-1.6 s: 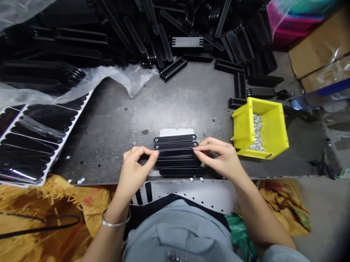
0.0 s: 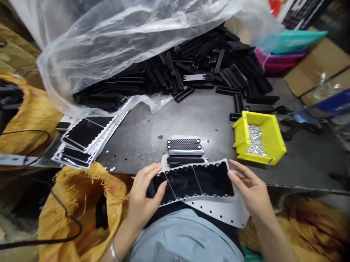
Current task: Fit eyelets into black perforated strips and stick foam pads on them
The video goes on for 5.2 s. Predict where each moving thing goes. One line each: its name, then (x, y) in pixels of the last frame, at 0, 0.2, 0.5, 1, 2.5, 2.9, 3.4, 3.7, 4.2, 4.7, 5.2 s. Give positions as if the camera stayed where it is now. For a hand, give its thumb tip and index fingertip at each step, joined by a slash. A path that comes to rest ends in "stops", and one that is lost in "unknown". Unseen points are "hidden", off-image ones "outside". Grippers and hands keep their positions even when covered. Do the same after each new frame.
sheet of black foam pads: (189, 182) (192, 184) (184, 184) (178, 178) (177, 187) (188, 193) stops
black foam pad: hidden hidden (223, 184) (176, 146) (185, 145) (185, 145) hidden hidden hidden hidden hidden
black foam pad: hidden hidden hidden hidden (225, 182) (291, 184) (183, 140) (176, 144) (175, 144) (181, 142) hidden
left hand: (166, 183)/(165, 167) (210, 174)/(212, 166) (213, 174)/(221, 174) (164, 147)/(166, 147) (218, 176)/(221, 180) (215, 174)/(210, 148) (189, 160)/(177, 131) (164, 143)/(169, 144) (168, 143)/(169, 146) (168, 142)/(167, 146) (192, 169)/(186, 137)
right hand: (230, 174)/(229, 162) (227, 177)/(224, 167) (228, 175)/(223, 168) (176, 147)/(171, 147) (229, 179)/(223, 172) (291, 184)/(295, 179) (188, 144)/(185, 144) (172, 145)/(170, 147) (176, 146)/(174, 145) (194, 140)/(189, 141) (219, 150)/(214, 144)

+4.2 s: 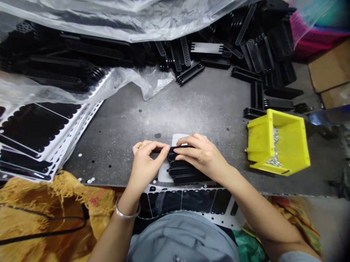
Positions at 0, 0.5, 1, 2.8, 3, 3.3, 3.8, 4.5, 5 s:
bunch of black perforated strips: (186, 168) (186, 168) (197, 161) (202, 162) (195, 154) (189, 157) stops
sheet of black foam pads: (185, 202) (185, 202) (185, 202) (185, 202) (185, 202) (185, 202) (182, 204) (177, 204) (177, 204)
black foam pad: (178, 151) (186, 148) hidden hidden hidden hidden hidden hidden hidden
black foam pad: (235, 207) (235, 207) (235, 207) (235, 207) (235, 207) (235, 207) (235, 186) (177, 176) (184, 173)
left hand: (168, 147)/(169, 150) (168, 147)/(167, 151) (197, 181)/(194, 142) (223, 197)/(221, 155) (199, 173)/(198, 134) (217, 193)/(227, 160) (235, 196)/(240, 196) (163, 175)/(166, 178) (166, 175)/(164, 179)
right hand: (181, 156)/(177, 153) (204, 148)/(198, 148) (238, 165)/(231, 154) (317, 171)/(294, 166) (308, 160)/(292, 148) (247, 204)/(240, 194) (251, 199)/(242, 196) (176, 186)/(173, 182) (202, 180)/(197, 175)

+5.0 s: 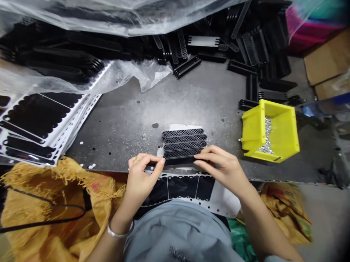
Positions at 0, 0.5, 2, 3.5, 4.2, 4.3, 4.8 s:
sheet of black foam pads: (174, 188) (175, 189) (186, 189) stops
nearly empty white backing sheet: (221, 202) (221, 202) (173, 199) (190, 197) (192, 196) (189, 195) (186, 193)
black foam pad: hidden hidden (203, 155) (188, 153) stops
black foam pad: hidden hidden (151, 192) (174, 181) (185, 151) (176, 148) (172, 147)
left hand: (162, 161)/(161, 165) (150, 174)/(142, 170) (159, 160)/(158, 157) (168, 152)/(166, 151) (158, 149)/(158, 149) (160, 148)/(160, 148) (165, 147)/(162, 152)
right hand: (195, 164)/(191, 159) (226, 164)/(223, 160) (196, 155)/(190, 146) (176, 190)/(177, 174) (183, 154)/(177, 144) (177, 153)/(171, 146) (176, 151)/(173, 148)

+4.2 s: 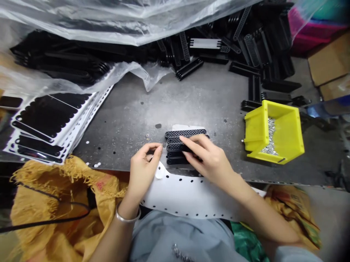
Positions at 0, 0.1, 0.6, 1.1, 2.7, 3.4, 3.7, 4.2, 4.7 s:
sheet of black foam pads: (189, 189) (189, 189) (189, 189) (189, 189) (189, 189) (189, 189) (189, 189) (189, 189) (190, 198)
nearly empty white backing sheet: (194, 196) (191, 195) (187, 191) (191, 191) hidden hidden hidden hidden hidden
black foam pad: (189, 151) (179, 148) (175, 146) (185, 146) (196, 147) hidden hidden hidden hidden
black foam pad: hidden hidden hidden hidden (208, 172) (175, 140) (176, 140) (188, 139) (189, 139)
left hand: (162, 149)/(161, 149) (163, 148)/(163, 148) (168, 147)/(165, 152) (167, 146)/(164, 151) (209, 223)/(203, 174) (164, 140)/(167, 141) (166, 139)/(166, 144) (166, 139)/(164, 141) (226, 183)/(223, 191)
right hand: (187, 153)/(180, 144) (180, 153)/(175, 145) (179, 151)/(176, 148) (204, 144)/(202, 146) (236, 194)/(234, 192) (183, 143)/(176, 143) (183, 144)/(178, 142) (216, 141)/(210, 136) (240, 193)/(236, 182)

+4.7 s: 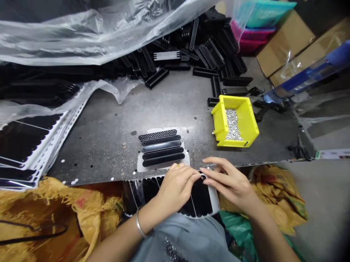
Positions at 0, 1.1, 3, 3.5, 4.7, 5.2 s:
bunch of black perforated strips: (161, 147) (161, 147) (57, 229) hidden hidden hidden
sheet of black foam pads: (170, 196) (171, 189) stops
black foam pad: (203, 182) (146, 138) hidden hidden hidden hidden
black perforated strip: hidden hidden hidden hidden (153, 152) (133, 165)
left hand: (198, 174)/(198, 183) (135, 136)/(143, 137) (65, 233)/(38, 220) (90, 192)/(88, 186) (145, 164)/(155, 150) (126, 168)/(114, 161)
right hand: (211, 181)/(202, 171) (144, 141)/(144, 142) (216, 160)/(213, 156) (135, 83)/(139, 73) (177, 161)/(170, 149) (188, 159)/(182, 152)

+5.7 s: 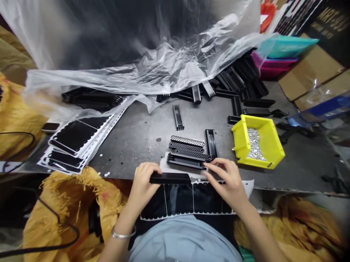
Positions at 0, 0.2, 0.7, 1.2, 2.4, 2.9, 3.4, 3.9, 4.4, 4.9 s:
black perforated strip: (170, 178) (173, 176) (179, 179) (182, 179) (192, 173) (187, 168) stops
black perforated strip: (186, 163) (185, 164) (180, 173) (184, 171) (190, 166) (189, 161) (187, 156) stops
black perforated strip: (191, 155) (191, 155) (191, 155) (186, 162) (185, 159) (188, 156) stops
black perforated strip: hidden hidden (152, 158) (152, 158) (152, 144) (143, 148) stops
handful of silver eyelets: hidden hidden hidden hidden hidden hidden hidden (232, 139) (186, 152) (186, 154)
left hand: (161, 176)/(161, 176) (171, 177)/(164, 157) (172, 179)/(175, 170) (174, 176)/(176, 160) (152, 151)/(157, 140) (181, 171)/(183, 141) (181, 169)/(184, 140) (185, 169)/(185, 139) (188, 174)/(183, 142) (185, 149)/(187, 149)
right hand: (207, 172)/(204, 165) (201, 170)/(198, 159) (206, 175)/(197, 169) (207, 173)/(198, 172) (228, 136)/(220, 128) (201, 160)/(211, 136) (243, 150)/(241, 147) (224, 143)/(219, 141) (190, 160)/(187, 158) (198, 143)/(197, 145)

